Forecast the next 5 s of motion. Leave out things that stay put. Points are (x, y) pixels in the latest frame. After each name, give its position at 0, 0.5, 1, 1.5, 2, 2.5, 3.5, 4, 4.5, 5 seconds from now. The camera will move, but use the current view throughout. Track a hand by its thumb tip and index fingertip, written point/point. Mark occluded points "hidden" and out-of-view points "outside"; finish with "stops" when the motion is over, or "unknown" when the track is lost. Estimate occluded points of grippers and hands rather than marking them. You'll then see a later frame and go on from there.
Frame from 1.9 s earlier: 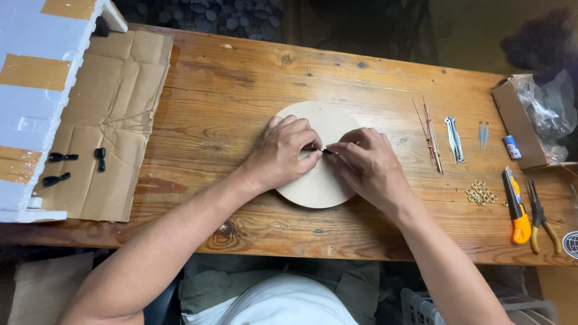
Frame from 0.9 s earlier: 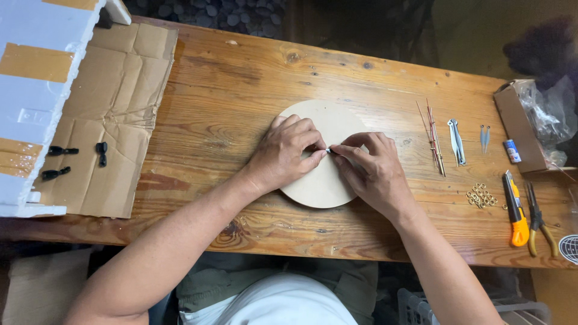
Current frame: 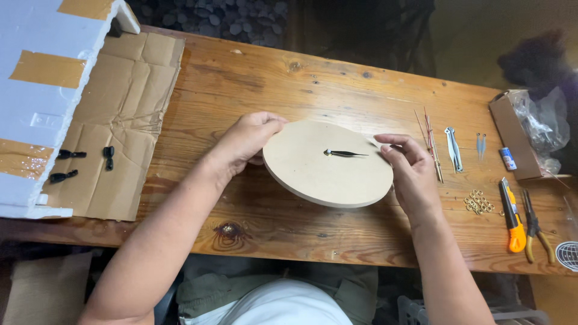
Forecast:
round wooden clock face: (328, 162) (329, 161) (328, 161) (330, 160) (343, 143) (346, 144) (347, 145) (337, 153) (333, 162) (333, 164)
short black clock hand: (344, 153) (344, 151) (344, 152) (348, 154) (356, 152) (357, 160) (358, 161) (355, 157) (349, 155) (350, 160)
left hand: (285, 128)/(289, 127) (288, 132)/(289, 138) (287, 132)/(287, 139) (287, 119)/(293, 112) (322, 158)/(293, 94) (335, 165)/(283, 96) (335, 162)/(287, 98) (303, 140)/(289, 102) (295, 130)/(298, 122) (296, 133)/(298, 124)
right hand: (386, 152)/(382, 141) (393, 150)/(388, 145) (391, 149)/(386, 145) (393, 155)/(389, 142) (403, 143)/(390, 138) (411, 157)/(401, 150) (410, 158)/(402, 152) (396, 142)/(383, 138) (377, 153)/(378, 137) (364, 159)/(375, 141)

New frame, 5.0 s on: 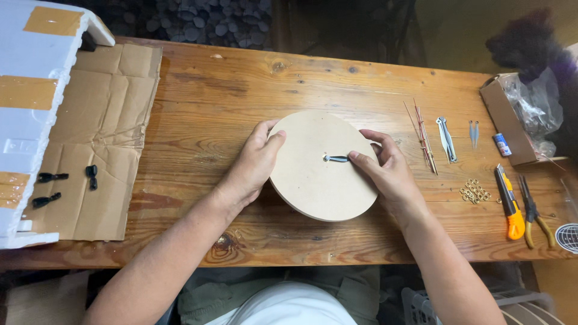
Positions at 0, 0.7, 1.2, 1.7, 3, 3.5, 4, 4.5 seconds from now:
round wooden clock face: (323, 164) (319, 155) (313, 154) stops
short black clock hand: (340, 159) (334, 152) (329, 153) stops
long black clock hand: hidden hidden hidden hidden (455, 128) (461, 124) (468, 116) (400, 117)
left hand: (282, 137)/(285, 127) (274, 125)/(277, 115) (278, 127)/(275, 115) (277, 136)/(269, 125) (282, 142)/(266, 128) (281, 142)/(266, 129) (279, 140)/(265, 129) (272, 124)/(262, 109)
right hand: (353, 158)/(364, 138) (371, 147)/(368, 136) (369, 150)/(364, 141) (413, 142)/(412, 138) (454, 135)/(460, 136) (456, 131)/(461, 128) (467, 125)/(466, 125) (390, 121)/(398, 114)

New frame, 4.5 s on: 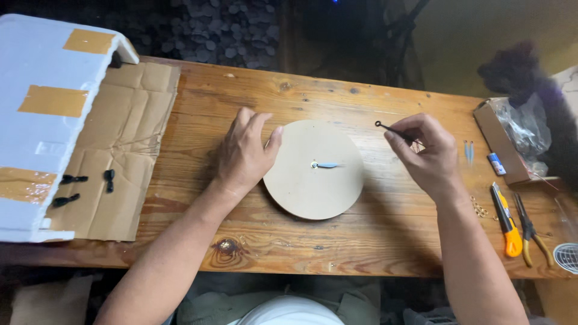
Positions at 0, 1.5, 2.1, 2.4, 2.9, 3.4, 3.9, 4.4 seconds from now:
long black clock hand: (398, 134) (335, 140) (332, 135) (331, 134) (331, 132) (331, 130) (332, 130) (329, 135)
left hand: (279, 137)/(271, 123) (313, 145)/(313, 146) (309, 140)/(310, 142) (310, 141)/(309, 143) (310, 139)/(310, 140) (307, 137)/(306, 138) (306, 137)/(307, 139) (315, 145)/(318, 125)
right hand: (389, 137)/(396, 130) (344, 151)/(351, 137) (362, 139)/(365, 135) (362, 137)/(365, 138) (363, 136)/(366, 136) (368, 136)/(369, 134) (369, 135)/(372, 129) (360, 141)/(361, 141)

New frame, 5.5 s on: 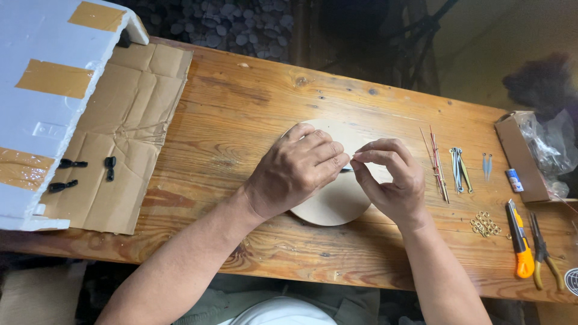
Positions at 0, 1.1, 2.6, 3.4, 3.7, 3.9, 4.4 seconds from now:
right hand: (356, 163)/(358, 159) (358, 161)/(360, 164) (365, 158)/(380, 148) (364, 156)/(369, 158) (367, 156)/(372, 158) (365, 157)/(376, 152) (354, 163)/(360, 153)

